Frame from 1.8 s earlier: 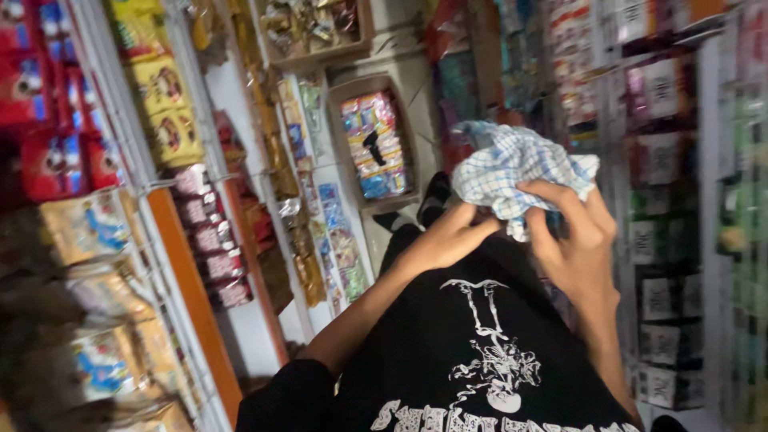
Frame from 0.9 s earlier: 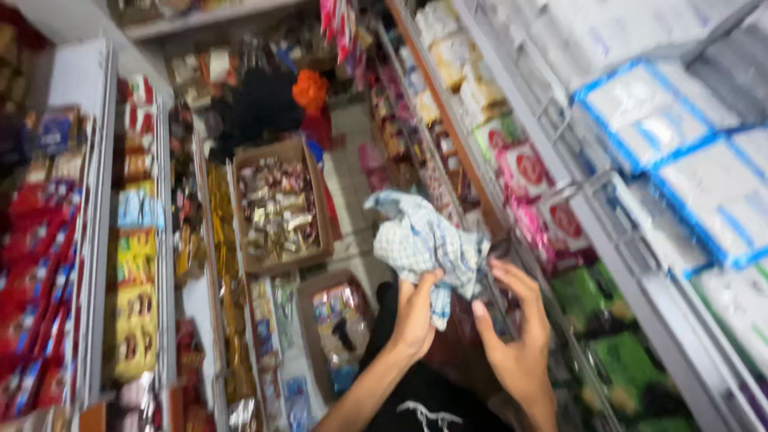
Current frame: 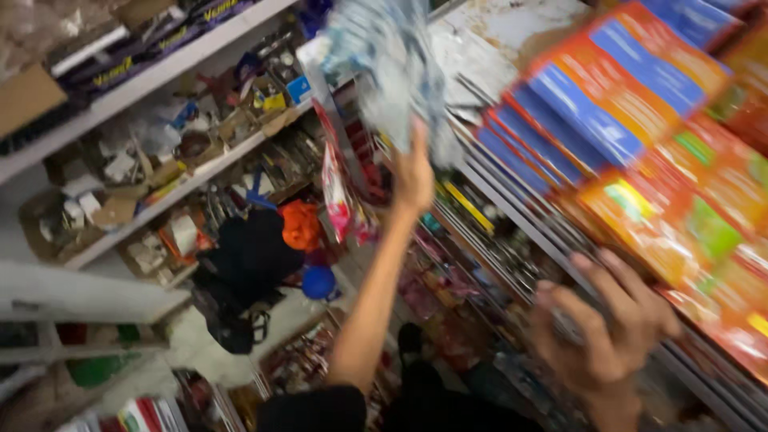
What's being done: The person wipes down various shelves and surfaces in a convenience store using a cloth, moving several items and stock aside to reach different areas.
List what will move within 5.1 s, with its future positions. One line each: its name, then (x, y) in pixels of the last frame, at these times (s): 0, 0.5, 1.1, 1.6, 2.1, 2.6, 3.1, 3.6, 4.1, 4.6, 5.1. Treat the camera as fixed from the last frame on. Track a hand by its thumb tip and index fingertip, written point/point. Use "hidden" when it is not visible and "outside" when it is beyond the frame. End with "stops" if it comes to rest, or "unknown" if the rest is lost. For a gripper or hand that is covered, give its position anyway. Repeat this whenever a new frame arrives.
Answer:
blue and white checkered cloth: (384, 66) (364, 86) (310, 129) (344, 73) (349, 91) (459, 216) (660, 407) outside outside outside outside
left hand: (421, 127)/(421, 110) (376, 132)/(379, 114) (312, 182)/(306, 182) (361, 111)/(360, 92) (415, 182)/(413, 164) (485, 270)/(496, 239) (568, 417)/(625, 390) outside (685, 425)/(694, 416) outside/(684, 416) outside/(691, 419)
right hand: (549, 288)/(552, 291) (489, 244)/(491, 248) (488, 240)/(500, 246) (435, 193)/(470, 215) (439, 246)/(479, 261) (478, 298)/(513, 297) (569, 402)/outside outside outside outside outside

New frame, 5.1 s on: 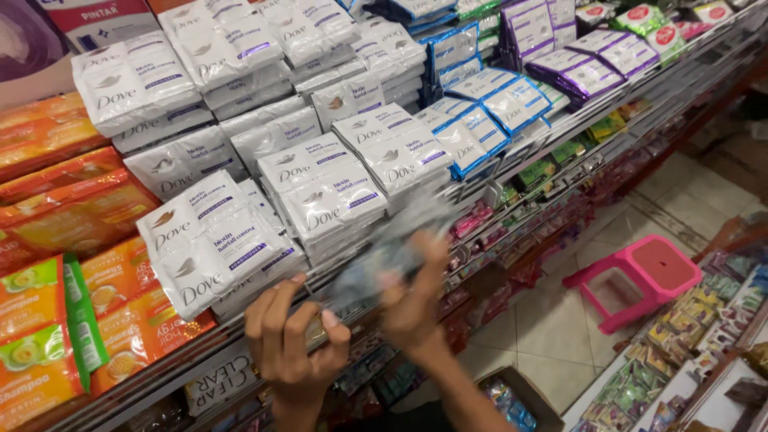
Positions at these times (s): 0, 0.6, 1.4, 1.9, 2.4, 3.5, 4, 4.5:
blue and white checkered cloth: (390, 252) (309, 294) (152, 404) outside outside outside (298, 314) (417, 240)
left hand: (324, 306)/(315, 299) (293, 382)/(278, 377) outside outside outside outside outside (229, 403)/(223, 376)
right hand: (392, 276)/(420, 242) (329, 318)/(341, 293) (146, 428)/outside outside outside outside (277, 338)/(313, 322) (411, 248)/(442, 235)

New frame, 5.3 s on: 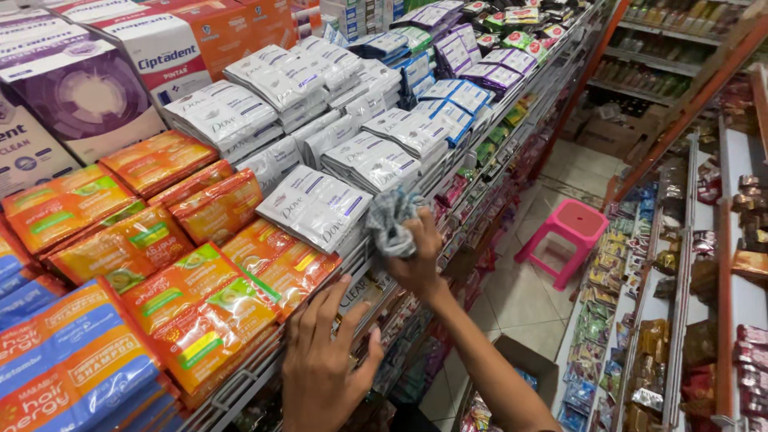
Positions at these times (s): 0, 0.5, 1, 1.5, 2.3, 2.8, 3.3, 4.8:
blue and white checkered cloth: (395, 222) (414, 195) (426, 193) (447, 253) (399, 323) (414, 290) (446, 248) (446, 243)
left hand: (372, 331)/(362, 301) (377, 322)/(367, 294) (377, 319)/(369, 298) (374, 349)/(372, 332) (390, 414)/(393, 400) (420, 376)/(423, 362) (439, 308)/(440, 295) (441, 287)/(426, 274)
right hand: (393, 224)/(404, 221) (410, 212)/(422, 193) (427, 200)/(455, 179) (463, 255)/(468, 242) (398, 345)/(409, 324) (425, 292)/(426, 284) (451, 254)/(458, 229) (442, 245)/(452, 236)

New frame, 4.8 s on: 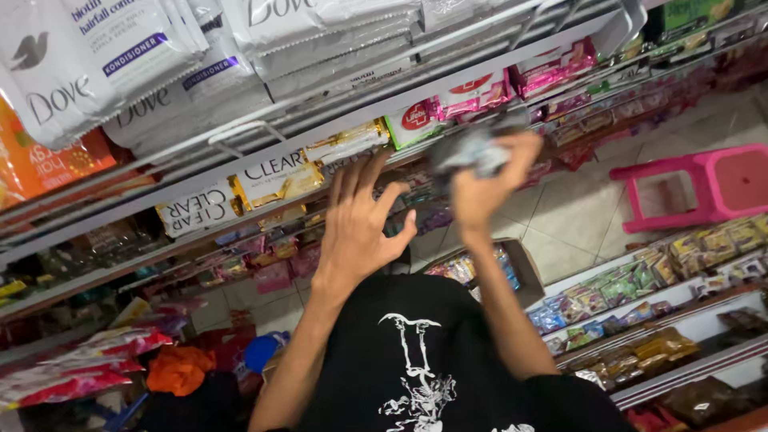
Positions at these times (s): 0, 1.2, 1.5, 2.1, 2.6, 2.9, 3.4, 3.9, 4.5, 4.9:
blue and white checkered cloth: (474, 152) (464, 160) (347, 210) (295, 228) (348, 212) (274, 246) (221, 254) (286, 228) (248, 257) (280, 240)
left hand: (410, 216)/(401, 188) (396, 238)/(396, 212) (342, 256)/(337, 246) (258, 258)/(243, 246) (227, 276)/(220, 260) (211, 302)/(211, 283) (177, 314)/(182, 300) (169, 307)/(171, 296) (250, 288)/(234, 259) (302, 271)/(266, 231)
right hand: (469, 152)/(490, 148) (464, 158)/(483, 150) (355, 225)/(367, 181) (309, 240)/(316, 201) (345, 210)/(383, 191) (266, 244)/(292, 221) (217, 259)/(221, 248) (281, 226)/(319, 205) (252, 268)/(256, 230) (301, 249)/(308, 217)

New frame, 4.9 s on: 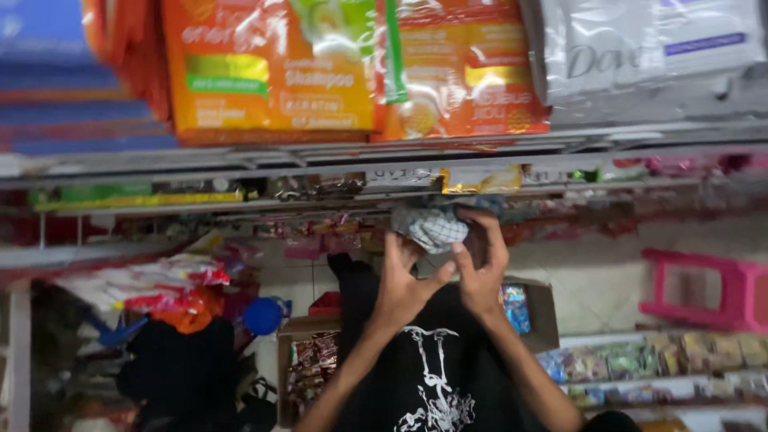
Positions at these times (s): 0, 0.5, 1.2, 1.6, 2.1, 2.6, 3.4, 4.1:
blue and white checkered cloth: (432, 227) (377, 218) (398, 206) (438, 212) (321, 216) (282, 216) (258, 218) (181, 216)
left hand: (453, 266)/(415, 213) (384, 224)/(348, 203) (402, 212)/(371, 203) (448, 216)/(404, 195) (345, 214)/(294, 212) (306, 210)/(256, 222) (316, 211)/(267, 210) (228, 223)/(149, 205)
right hand: (455, 244)/(462, 213) (452, 236)/(450, 219) (489, 212)/(482, 198) (498, 202)/(493, 194) (490, 211)/(479, 201) (488, 209)/(480, 200) (381, 246)/(378, 241) (260, 267)/(258, 261)

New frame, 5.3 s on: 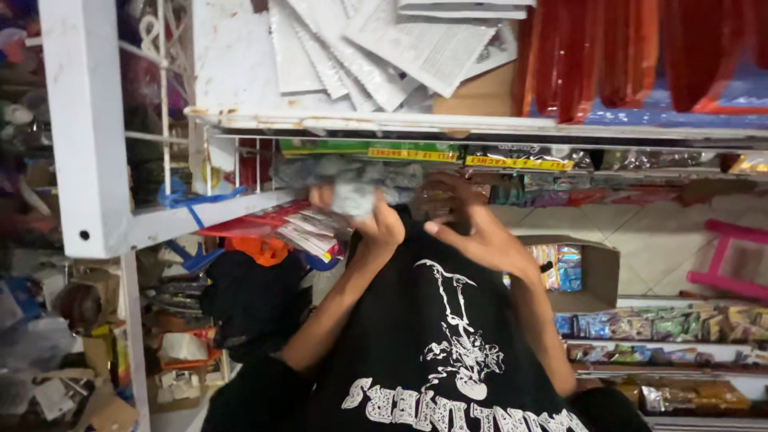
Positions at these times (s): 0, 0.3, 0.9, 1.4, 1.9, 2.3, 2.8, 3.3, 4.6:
blue and white checkered cloth: (350, 186) (420, 190) (546, 187) (615, 285) (592, 255) (624, 236) (698, 179) (693, 177) (619, 232)
left hand: (376, 186)/(379, 184) (393, 193)/(380, 170) (365, 186)/(333, 168) (478, 218)/(480, 194) (549, 275)/(553, 229) (585, 246)/(589, 227) (762, 242)/outside (707, 214)/outside (671, 220)/(696, 190)
right hand: (431, 226)/(438, 179) (431, 206)/(452, 177) (518, 183)/(571, 189) (632, 234)/(651, 229) (633, 252)/(649, 235) (631, 228)/(666, 226) (673, 177)/(729, 184) (670, 181)/(718, 176) (626, 217)/(632, 192)

